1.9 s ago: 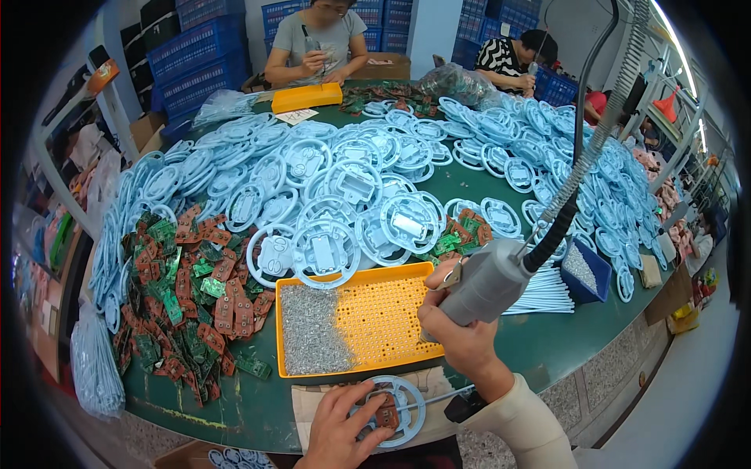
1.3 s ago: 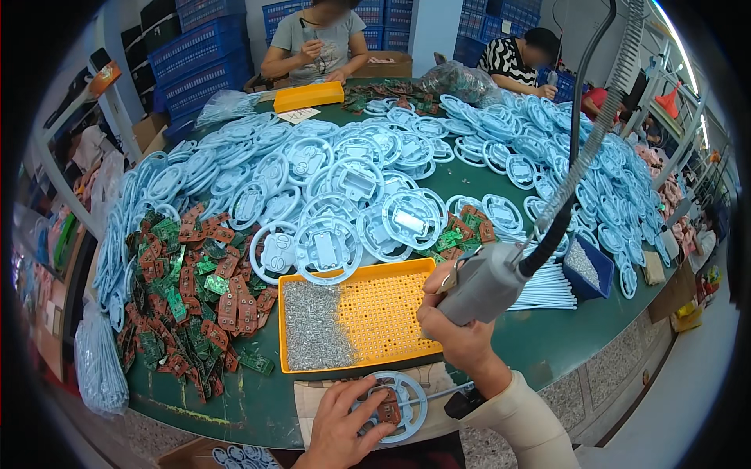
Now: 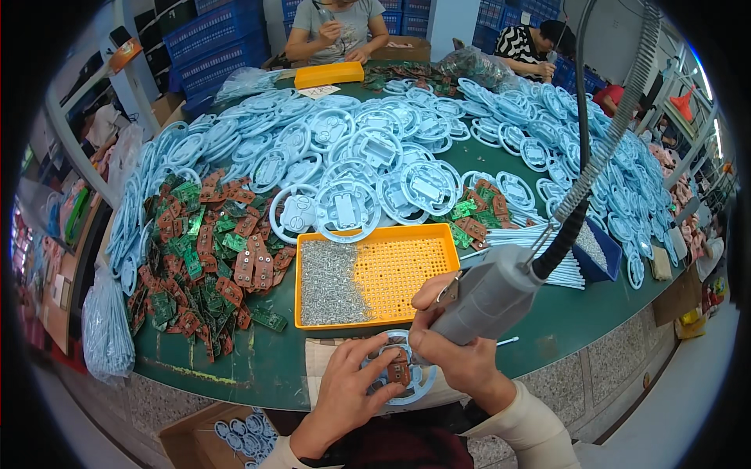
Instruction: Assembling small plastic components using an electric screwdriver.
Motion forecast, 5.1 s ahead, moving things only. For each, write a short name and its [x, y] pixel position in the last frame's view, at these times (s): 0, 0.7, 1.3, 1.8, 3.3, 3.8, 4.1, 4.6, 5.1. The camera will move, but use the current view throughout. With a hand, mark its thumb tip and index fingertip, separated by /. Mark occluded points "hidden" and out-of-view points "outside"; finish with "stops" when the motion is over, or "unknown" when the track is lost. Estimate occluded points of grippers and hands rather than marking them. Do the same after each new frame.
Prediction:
grey electric screwdriver: [487, 299] [473, 333] [491, 277] [495, 262] [565, 235] [499, 279] [482, 283] stops
right hand: [411, 335]/[424, 300] [401, 359]/[416, 349] [423, 328]/[422, 279] [530, 306]/[458, 238] [604, 232]/[535, 206] [429, 322]/[435, 282] [415, 323]/[422, 289] stops

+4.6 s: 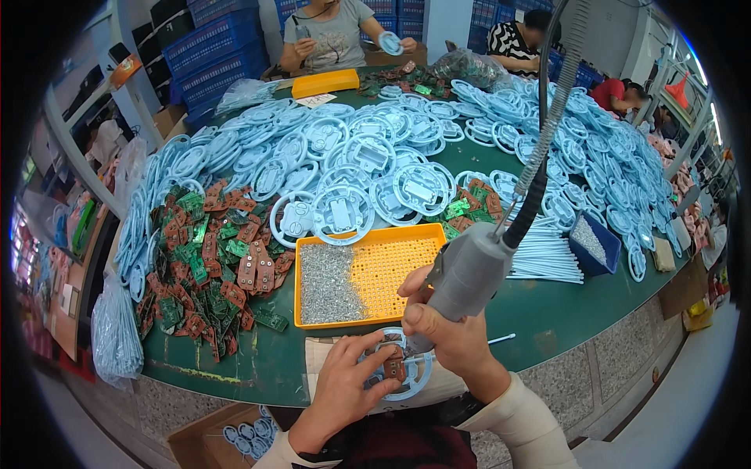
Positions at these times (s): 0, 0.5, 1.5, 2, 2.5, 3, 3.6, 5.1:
grey electric screwdriver: [468, 277] [472, 277] [465, 291] [487, 311] [471, 307] [468, 309] [465, 308] [456, 311]
right hand: [405, 310]/[412, 282] [405, 314]/[413, 285] [395, 324]/[405, 300] [407, 363]/[410, 323] [398, 342]/[405, 299] [396, 342]/[402, 303] [395, 343]/[401, 301] [391, 346]/[394, 305]

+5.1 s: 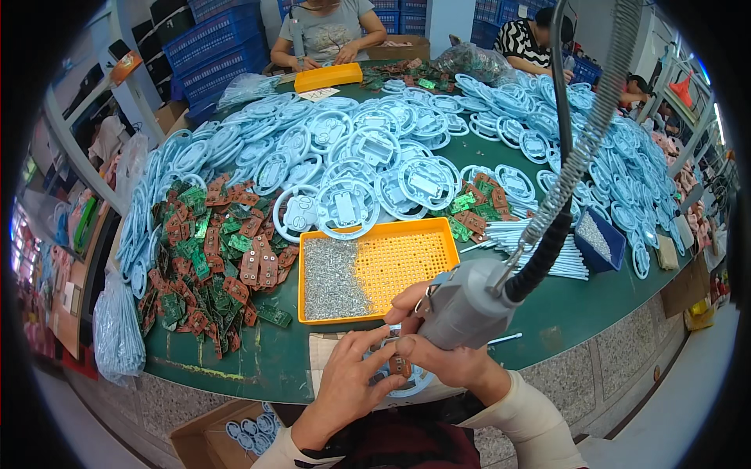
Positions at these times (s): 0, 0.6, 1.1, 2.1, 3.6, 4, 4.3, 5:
grey electric screwdriver: [464, 307] [459, 313] [482, 295] [491, 257] [526, 209] [497, 221] [494, 224] [485, 223]
left hand: [400, 381]/[402, 345] [401, 380]/[402, 345] [400, 380]/[400, 347] [399, 380]/[400, 344] [400, 388]/[403, 366] stops
right hand: [397, 343]/[400, 301] [394, 349]/[396, 310] [409, 330]/[415, 288] [447, 294]/[448, 245] [466, 228]/[486, 194] [436, 240]/[457, 210] [435, 239]/[452, 212] [433, 245]/[445, 212]

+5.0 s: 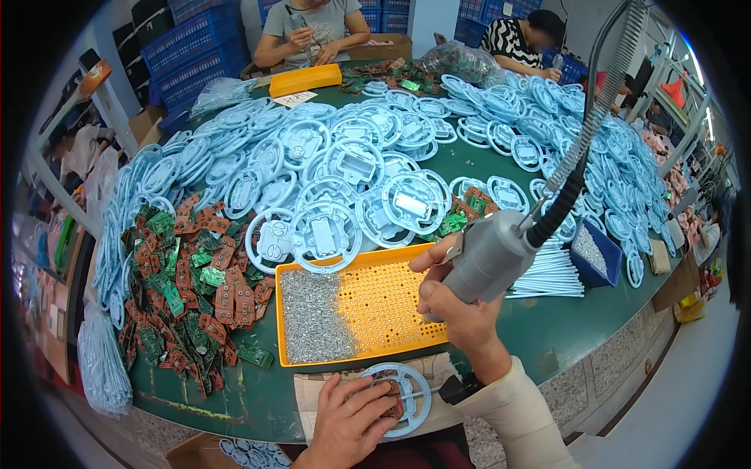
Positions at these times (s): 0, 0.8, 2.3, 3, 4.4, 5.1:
grey electric screwdriver: [485, 261] [495, 277] [478, 349] [462, 359] [499, 281] [490, 283]
right hand: [425, 287]/[439, 248] [423, 300]/[439, 254] [401, 384]/[407, 345] [388, 398]/[390, 371] [425, 303]/[442, 268] [420, 304]/[437, 270]

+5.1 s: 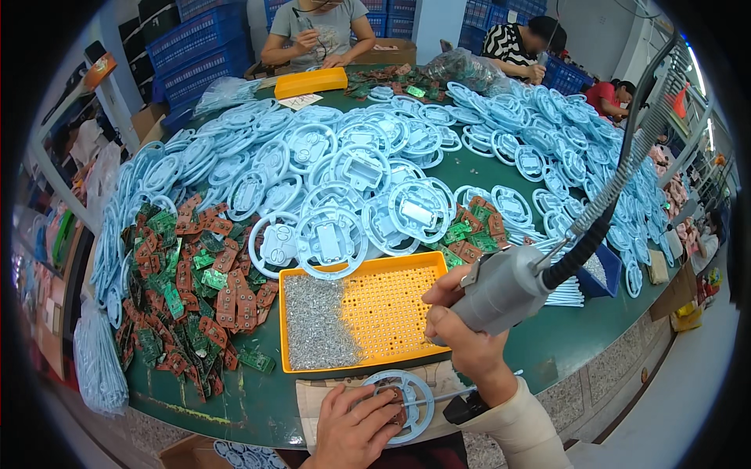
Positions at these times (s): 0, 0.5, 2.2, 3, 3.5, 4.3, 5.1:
grey electric screwdriver: [498, 293] [499, 296] [545, 375] [555, 387] [488, 353] [466, 345] [413, 379]
right hand: [428, 313]/[445, 280] [428, 316]/[446, 280] [442, 422]/[445, 349] [436, 441]/[435, 369] [400, 388]/[409, 328] [389, 379]/[390, 327] [372, 406]/[348, 368]

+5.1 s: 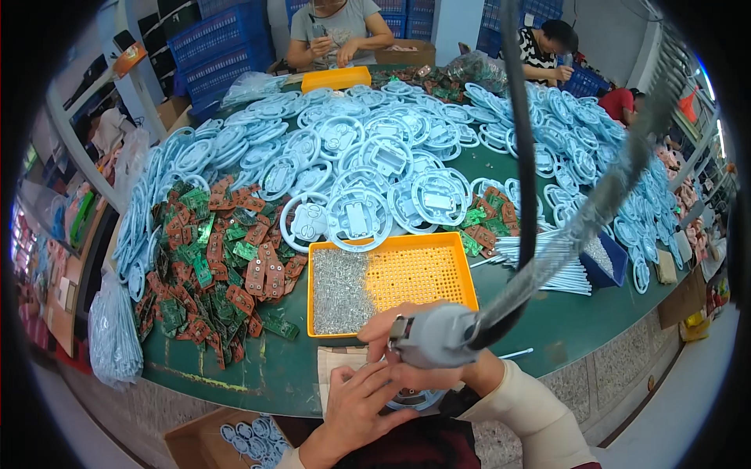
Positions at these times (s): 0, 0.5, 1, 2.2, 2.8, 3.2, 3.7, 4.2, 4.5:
grey electric screwdriver: [429, 337] [559, 261] [541, 263] [534, 278] [558, 316] [518, 341] [510, 344] [494, 351] [495, 367]
left hand: [410, 414]/[405, 384] [420, 412]/[415, 377] [416, 419]/[414, 379] [416, 415]/[412, 377] [418, 410]/[412, 367] stops
right hand: [390, 363]/[370, 325] [487, 281]/[503, 229] [470, 284]/[484, 234] [471, 295]/[480, 248] [472, 357]/[484, 289] [440, 376]/[448, 317] [433, 379]/[437, 320] [422, 384]/[421, 359] [421, 389]/[418, 359]

